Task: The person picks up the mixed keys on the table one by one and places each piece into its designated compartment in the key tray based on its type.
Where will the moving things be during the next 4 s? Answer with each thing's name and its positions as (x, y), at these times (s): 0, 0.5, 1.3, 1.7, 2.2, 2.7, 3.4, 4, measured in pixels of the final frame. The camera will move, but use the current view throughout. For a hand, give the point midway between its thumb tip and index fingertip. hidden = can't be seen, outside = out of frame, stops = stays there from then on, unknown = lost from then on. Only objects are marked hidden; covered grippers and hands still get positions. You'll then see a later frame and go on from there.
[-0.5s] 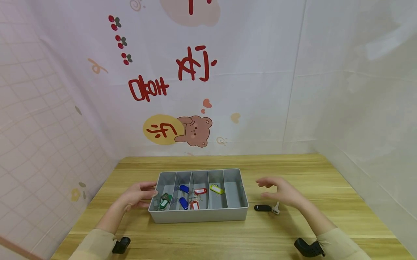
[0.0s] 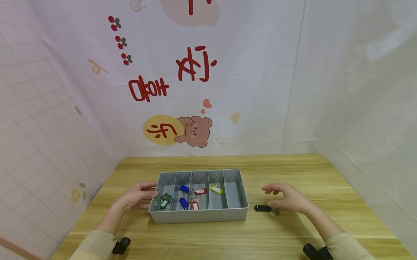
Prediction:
key with black tag: (265, 209) (265, 209) (266, 209) (265, 209) (265, 208) (264, 205) (263, 196) (258, 186)
right hand: (266, 198) (270, 204) (272, 210) (273, 211) (272, 209) (271, 204) (267, 191) (262, 180)

